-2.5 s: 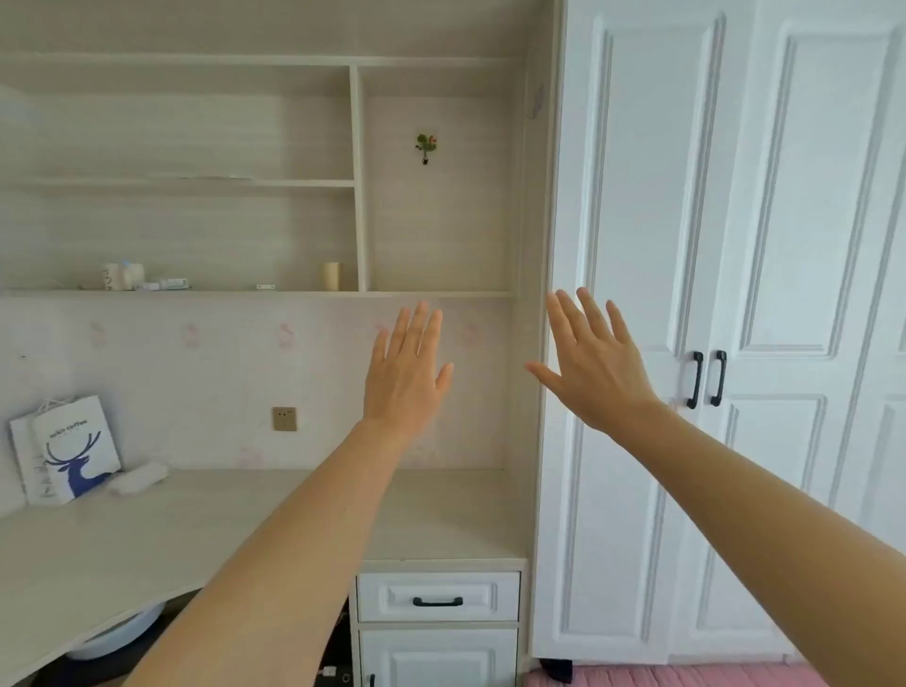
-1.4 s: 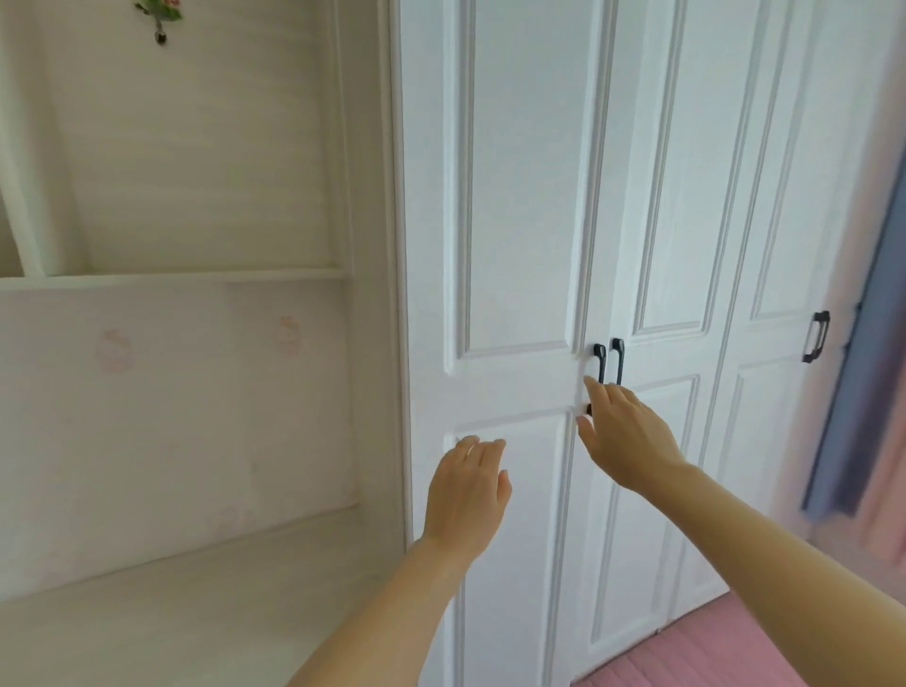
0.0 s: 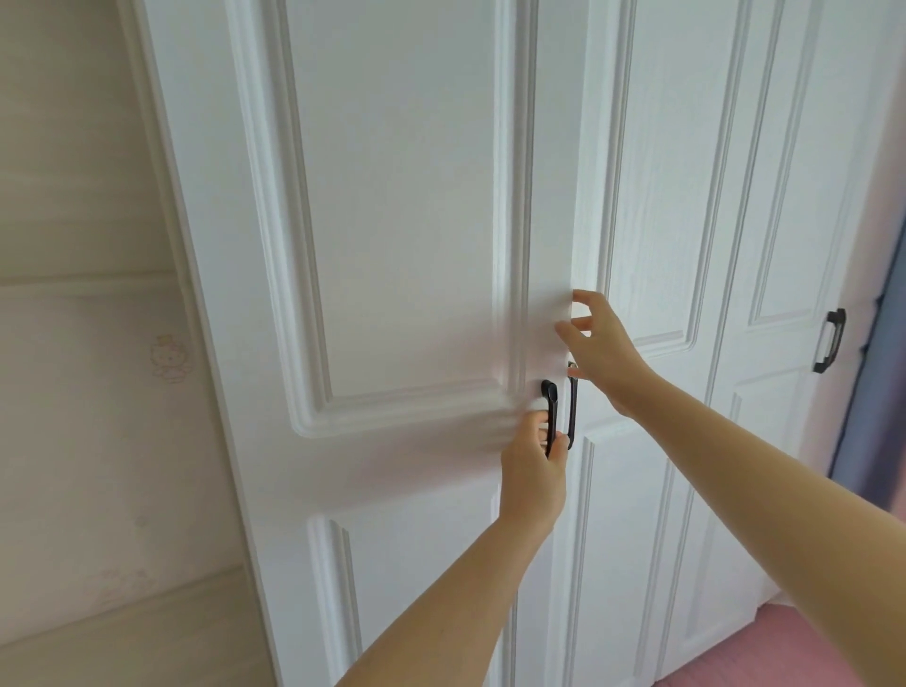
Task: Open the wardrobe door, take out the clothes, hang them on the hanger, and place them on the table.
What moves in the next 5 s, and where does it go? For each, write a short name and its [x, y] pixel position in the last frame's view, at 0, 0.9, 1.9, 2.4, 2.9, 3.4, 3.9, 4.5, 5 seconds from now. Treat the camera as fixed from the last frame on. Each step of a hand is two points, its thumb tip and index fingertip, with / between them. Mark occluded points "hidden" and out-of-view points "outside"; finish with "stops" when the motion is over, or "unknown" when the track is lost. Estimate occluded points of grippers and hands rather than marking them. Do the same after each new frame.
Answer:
white wardrobe door with black handle: [403, 382] [416, 467] [246, 577] [211, 549] [209, 561] [43, 397] stops
black drawstring pants on blue hanger: hidden hidden outside outside outside outside outside outside [390, 550]
black top on pink hanger: hidden hidden hidden hidden outside outside outside outside [457, 493]
left hand: [559, 431]/[560, 416] [597, 618]/[616, 614] unknown
right hand: [559, 319]/[564, 293] [656, 420]/[673, 378] unknown

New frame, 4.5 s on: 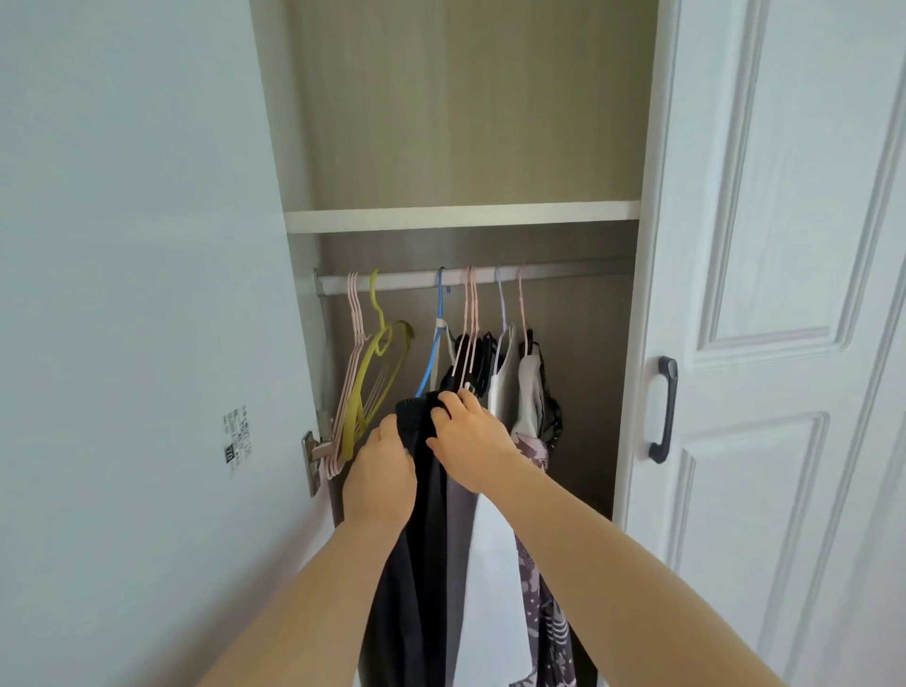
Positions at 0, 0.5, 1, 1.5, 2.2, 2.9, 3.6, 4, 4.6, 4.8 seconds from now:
black drawstring pants on blue hanger: [401, 581] [432, 561] [445, 518] [434, 500] [446, 496] [445, 604] hidden hidden hidden hidden
black top on pink hanger: [435, 567] [493, 533] [500, 498] [481, 484] [508, 486] [543, 606] hidden hidden hidden hidden
left hand: [403, 444]/[394, 412] [458, 413]/[448, 381] [455, 365]/[460, 365] [443, 348]/[448, 349] [447, 312]/[454, 317] [451, 346]/[458, 345] outside/[417, 675] unknown
right hand: [428, 439]/[437, 411] [511, 437]/[498, 400] [499, 389]/[503, 360] [481, 364]/[480, 368] [496, 339]/[488, 345] [541, 387]/[519, 371] outside unknown

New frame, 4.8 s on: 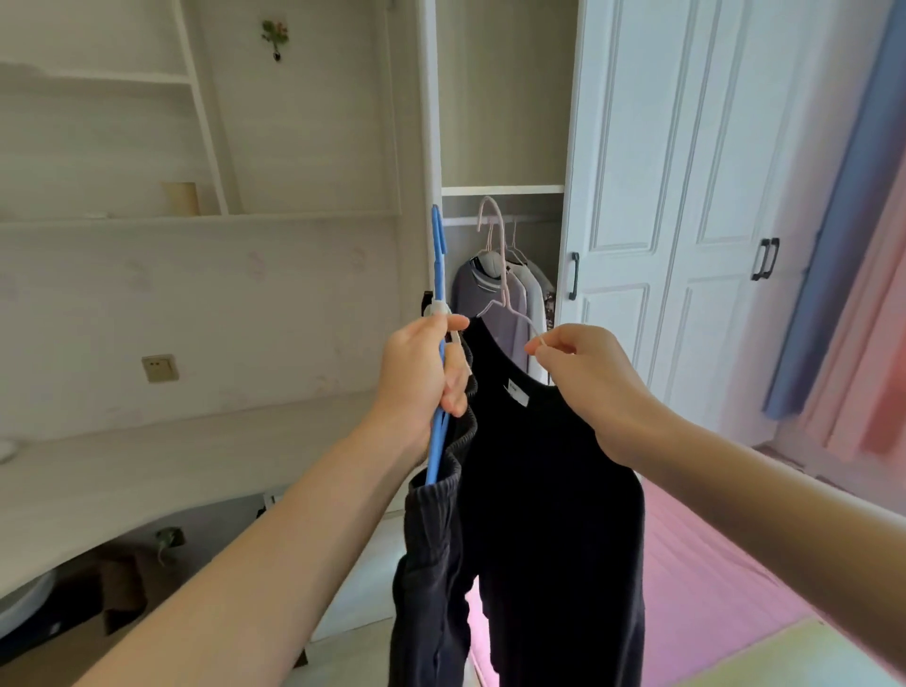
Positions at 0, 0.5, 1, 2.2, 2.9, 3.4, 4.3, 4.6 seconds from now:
black drawstring pants on blue hanger: [429, 567] outside outside outside outside outside outside outside
black top on pink hanger: [552, 531] [536, 639] [444, 630] outside outside outside outside outside
left hand: [442, 313]/[473, 327] [385, 369]/[417, 361] [106, 490]/[157, 460] outside outside outside outside outside
right hand: [545, 341]/[522, 343] [466, 391]/[439, 402] [291, 447]/[253, 471] outside outside outside outside outside

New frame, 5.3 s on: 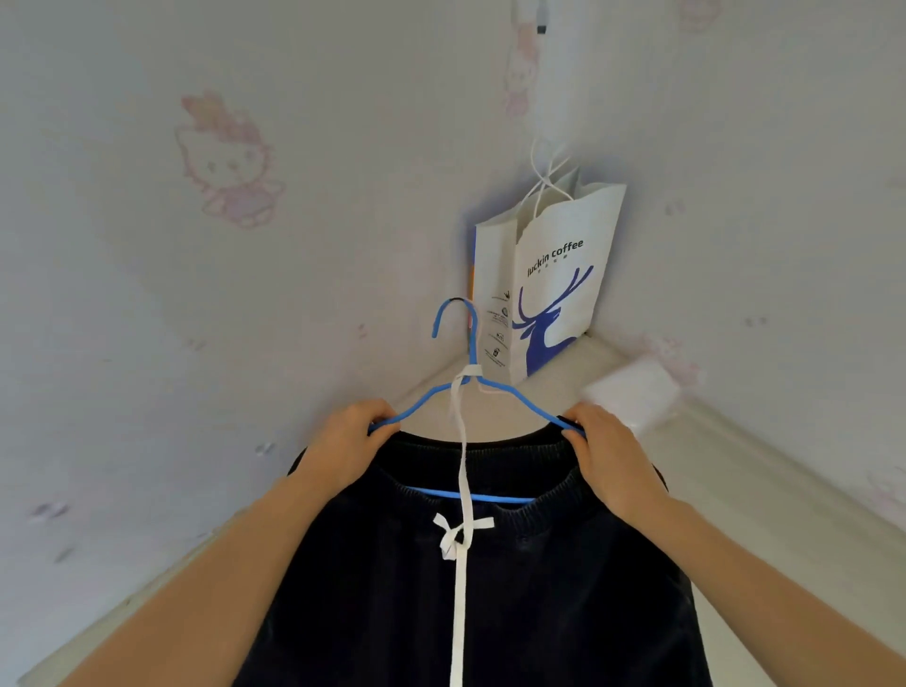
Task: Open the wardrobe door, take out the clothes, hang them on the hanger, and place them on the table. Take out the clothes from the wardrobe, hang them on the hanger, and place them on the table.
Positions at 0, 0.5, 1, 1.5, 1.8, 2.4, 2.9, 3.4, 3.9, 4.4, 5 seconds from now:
black drawstring pants on blue hanger: [474, 595] [483, 581] [491, 599] [482, 624] [442, 661] [442, 661] [442, 661] [442, 661] [442, 661] hidden hidden
black top on pink hanger: [488, 448] [489, 428] [500, 444] [497, 445] [503, 449] [503, 449] hidden hidden hidden hidden hidden
left hand: [393, 425]/[393, 435] [412, 400]/[407, 410] [418, 417]/[412, 417] [425, 474]/[412, 436] [428, 577]/[421, 524] outside outside unknown
right hand: [566, 427]/[565, 428] [553, 402]/[556, 402] [552, 424]/[555, 419] [558, 466]/[559, 436] [558, 579]/[569, 531] outside outside unknown

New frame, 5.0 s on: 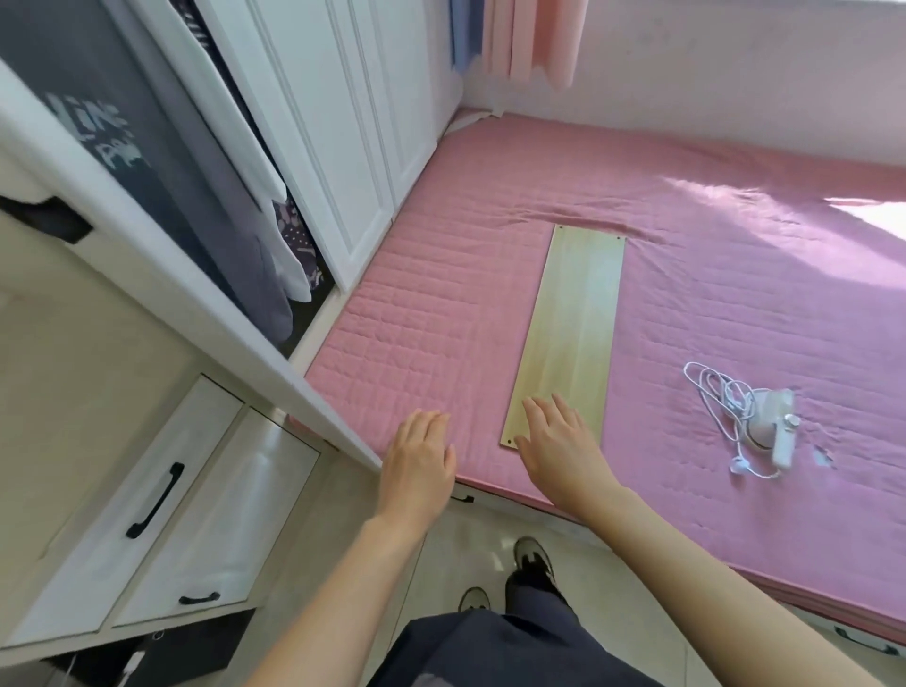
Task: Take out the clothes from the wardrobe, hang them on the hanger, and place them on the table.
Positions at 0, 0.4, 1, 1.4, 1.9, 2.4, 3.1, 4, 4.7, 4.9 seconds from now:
purple printed T-shirt on pink hanger: [127, 163] [127, 163] [127, 163] [127, 163] [127, 163] [127, 163] [134, 196] [132, 182] [251, 228] [287, 246]
left hand: [447, 442]/[443, 411] [433, 352]/[420, 334] [315, 191]/[291, 176] [178, 33]/[142, 3] outside outside outside outside outside outside
right hand: [519, 433]/[529, 395] [501, 327]/[501, 299] [399, 179]/[384, 150] [263, 27]/outside outside outside outside outside outside outside

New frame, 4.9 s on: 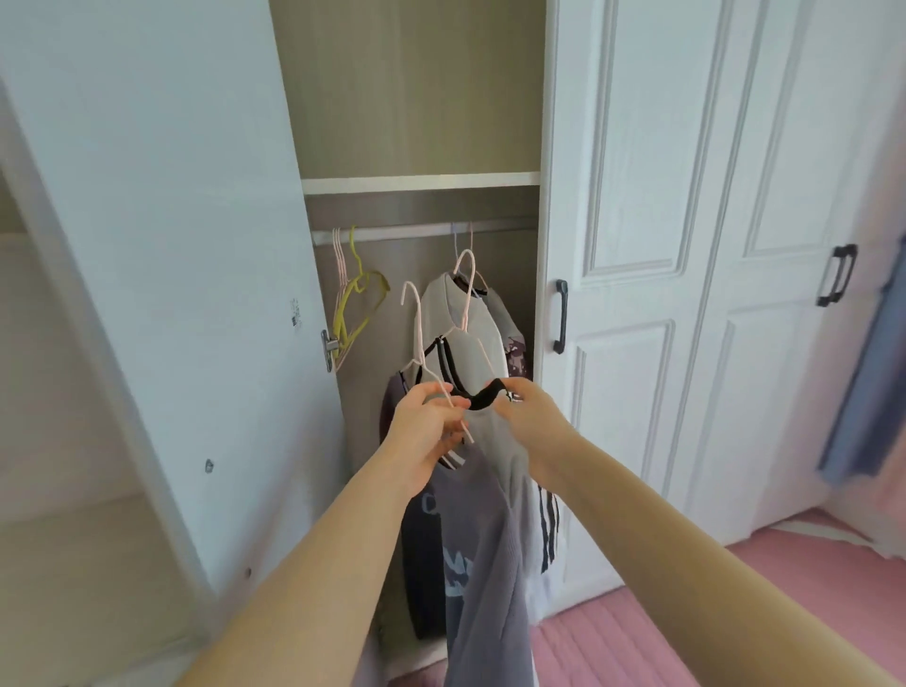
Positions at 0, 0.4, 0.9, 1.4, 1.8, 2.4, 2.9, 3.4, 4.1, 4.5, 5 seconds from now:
purple printed T-shirt on pink hanger: [474, 567] outside outside hidden hidden hidden hidden hidden hidden hidden hidden
gray striped T-shirt on pink hanger: [521, 510] outside hidden hidden hidden hidden hidden hidden hidden hidden outside
left hand: [460, 410]/[456, 387] [456, 508]/[455, 489] outside outside unknown
right hand: [495, 402]/[481, 388] [531, 513]/[512, 491] outside outside unknown

